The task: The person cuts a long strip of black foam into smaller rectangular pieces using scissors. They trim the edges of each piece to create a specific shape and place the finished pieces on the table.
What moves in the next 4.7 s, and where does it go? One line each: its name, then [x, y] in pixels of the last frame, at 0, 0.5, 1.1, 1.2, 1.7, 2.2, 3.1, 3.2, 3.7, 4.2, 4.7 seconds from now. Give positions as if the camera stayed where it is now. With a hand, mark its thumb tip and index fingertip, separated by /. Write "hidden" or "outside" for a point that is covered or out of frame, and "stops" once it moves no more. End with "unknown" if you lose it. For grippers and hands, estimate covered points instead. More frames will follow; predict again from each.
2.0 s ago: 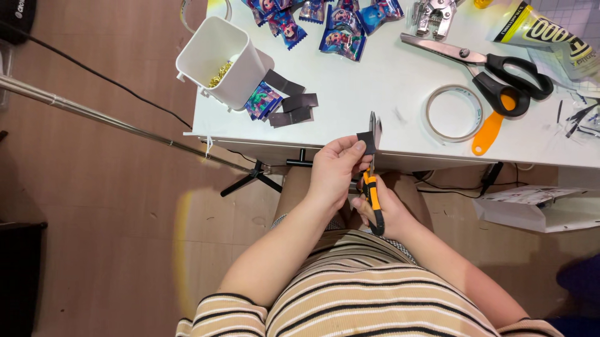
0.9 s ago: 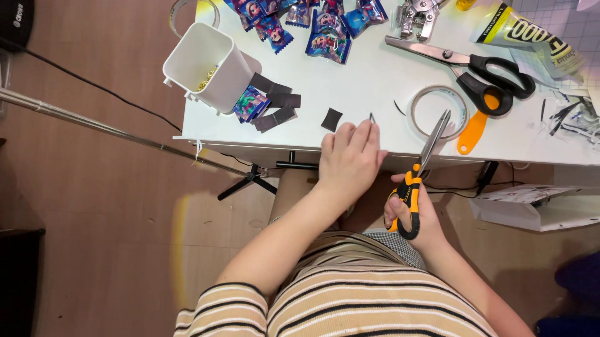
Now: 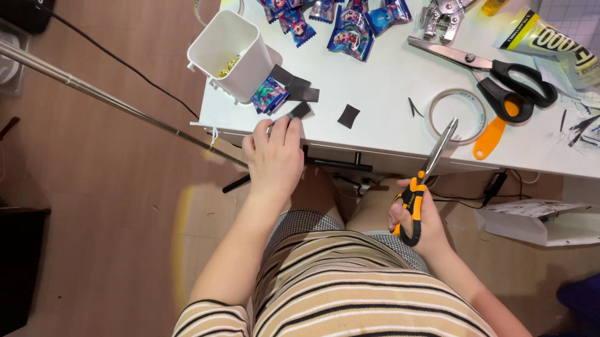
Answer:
orange and black scissors: [420, 179] [440, 167] [449, 151] [445, 151] [418, 168] [378, 206] [380, 206] [381, 208] [418, 188] [417, 162] [375, 183]
black foam strip: [294, 114] [355, 164] [385, 180] [384, 180] [363, 157] [337, 136] [345, 157] [347, 160] [353, 168] [372, 191] [343, 158]
left hand: [286, 143]/[295, 120] [343, 170]/[341, 149] [375, 183]/[374, 168] [375, 181]/[378, 173] [353, 159]/[355, 152] [329, 133]/[330, 125] [336, 155]/[338, 147] [338, 158]/[341, 149] [346, 168]/[348, 160] [366, 197]/[367, 182] [343, 155]/[340, 145]
right hand: [394, 206]/[398, 186] [393, 198]/[413, 166] [392, 185]/[416, 161] [388, 186]/[413, 161] [407, 222]/[389, 170] [400, 250]/[362, 222] [424, 250]/[367, 228] [427, 256]/[370, 231] [405, 238]/[387, 202] [378, 198]/[393, 168] [367, 240]/[355, 186]

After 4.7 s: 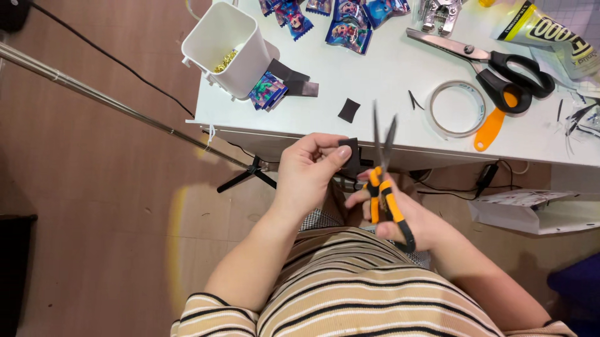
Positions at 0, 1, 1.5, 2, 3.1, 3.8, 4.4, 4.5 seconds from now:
orange and black scissors: [380, 176] [374, 189] [377, 183] [387, 171] [395, 163] [457, 122] [415, 141] [389, 162]
black foam strip: [349, 152] [357, 149] [367, 144] [383, 134] [394, 128] [389, 146] [376, 137] [382, 129]
left hand: [348, 148]/[345, 138] [355, 146]/[349, 138] [362, 141]/[358, 133] [382, 130]/[378, 126] [394, 123]/[389, 120] [382, 150]/[378, 143] [371, 132]/[369, 124] [377, 125]/[374, 119]
right hand: [375, 234]/[359, 180] [366, 240]/[359, 194] [365, 217]/[359, 193] [374, 201]/[371, 185] [376, 189]/[380, 183] [396, 152]/[423, 131] [407, 201]/[386, 141] [386, 219]/[370, 164]

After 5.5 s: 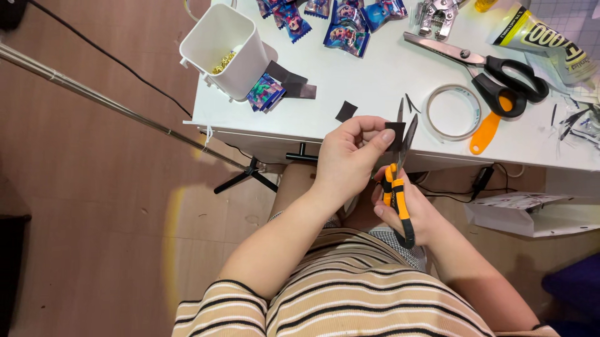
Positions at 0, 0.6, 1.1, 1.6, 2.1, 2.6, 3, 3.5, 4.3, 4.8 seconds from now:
orange and black scissors: [394, 173] [395, 169] [394, 161] [394, 156] [405, 155] [403, 163] [416, 164] [426, 168] [409, 173] [404, 176]
black foam strip: [395, 136] [397, 133] [401, 124] [404, 124] [336, 111] [325, 114] stops
black foam strip: [300, 91] [300, 91] [300, 91] [300, 91] [300, 91] [300, 91] [300, 91] [300, 91] [330, 81] [339, 100]
left hand: [386, 130]/[383, 125] [392, 130]/[389, 124] [396, 120]/[394, 118] [400, 121]/[397, 119] [332, 113]/[328, 108] [388, 126]/[383, 116] [409, 105]/[408, 108] [352, 95]/[362, 86] [335, 97]/[332, 65] [331, 115]/[337, 90]
right hand: [374, 208]/[374, 179] [376, 198]/[377, 176] [377, 190]/[381, 168] [374, 180]/[378, 173] [384, 181]/[381, 170] [404, 199]/[377, 181] [418, 201]/[389, 183] [412, 205]/[395, 184] [392, 214]/[382, 190] [386, 218]/[379, 190]

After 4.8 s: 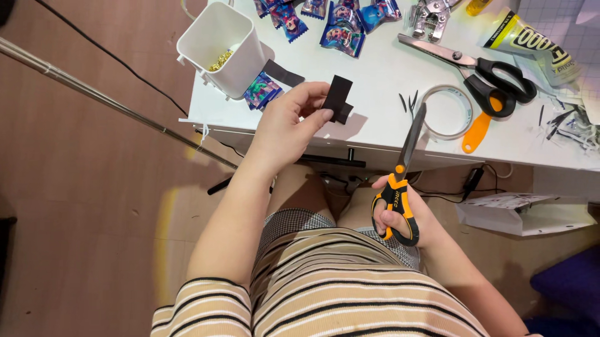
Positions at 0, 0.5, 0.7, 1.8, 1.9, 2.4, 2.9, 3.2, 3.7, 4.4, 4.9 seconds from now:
orange and black scissors: [399, 174] [390, 183] [388, 184] [383, 203] [382, 205] [381, 209] [379, 190] [380, 188] [383, 188] [387, 184] [390, 176]
black foam strip: [337, 97] [333, 100] [333, 108] [349, 152] [349, 153] [353, 157] [369, 143] [374, 145] [378, 148] [384, 146] [394, 140]
left hand: [328, 113]/[334, 88] [332, 117]/[333, 83] [336, 115]/[337, 97] [349, 155]/[348, 146] [349, 158]/[347, 150] [353, 162]/[352, 156] [366, 135]/[362, 135] [371, 139]/[368, 140] [372, 143]/[370, 142] [379, 142]/[377, 139] [389, 136]/[387, 136]
right hand: [381, 215]/[374, 188] [377, 228]/[371, 195] [378, 232]/[369, 198] [437, 252]/[369, 227] [430, 256]/[371, 230] [396, 256]/[373, 234] [371, 246]/[359, 189] [372, 243]/[360, 186] [377, 249]/[362, 194] [372, 216]/[366, 196] [374, 202]/[373, 189]

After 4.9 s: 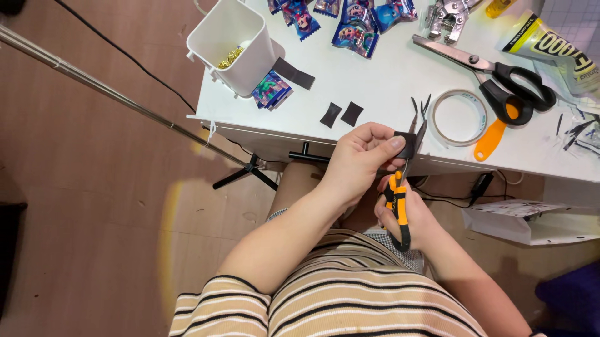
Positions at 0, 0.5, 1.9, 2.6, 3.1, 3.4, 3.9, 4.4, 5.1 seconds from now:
orange and black scissors: [398, 181] [399, 169] [389, 186] [382, 193] [384, 196] [386, 192] [392, 186] [398, 171] [409, 159]
black foam strip: [405, 145] [415, 129] [371, 164] [376, 163] [376, 164] [377, 161] [390, 154] [402, 136] [372, 124]
left hand: [400, 141]/[398, 140] [411, 124]/[407, 127] [366, 158]/[365, 144] [373, 158]/[370, 145] [374, 158]/[371, 146] [375, 158]/[373, 145] [386, 150]/[385, 139] [399, 131]/[397, 125] [368, 123]/[363, 111]
right hand: [381, 207]/[381, 193] [383, 188]/[384, 184] [378, 243]/[370, 181] [372, 255]/[363, 189] [382, 262]/[362, 196] [370, 232]/[365, 196] [374, 218]/[371, 198] [380, 200]/[380, 186] [391, 185]/[384, 178]

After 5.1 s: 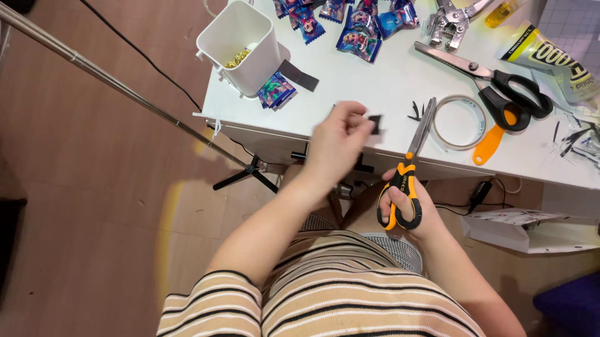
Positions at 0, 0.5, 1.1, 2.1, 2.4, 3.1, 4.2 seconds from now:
orange and black scissors: [409, 161] [412, 165] [413, 170] [455, 165] [432, 170] [377, 205] [414, 203]
black foam strip: [373, 124] [331, 114] stops
black foam strip: [299, 76] [299, 76] hidden [398, 181] [367, 145] [351, 126] [365, 141]
left hand: [369, 125]/[365, 113] [326, 113]/[324, 107] [305, 84]/[306, 89] [395, 179]/[398, 163] [361, 143]/[367, 132] [345, 125]/[348, 114] [360, 140]/[361, 130]
right hand: [391, 187]/[384, 180] [395, 191]/[386, 183] [395, 196]/[387, 184] [400, 190]/[416, 171] [391, 208]/[401, 181] [394, 259]/[355, 227] [396, 255]/[384, 215]

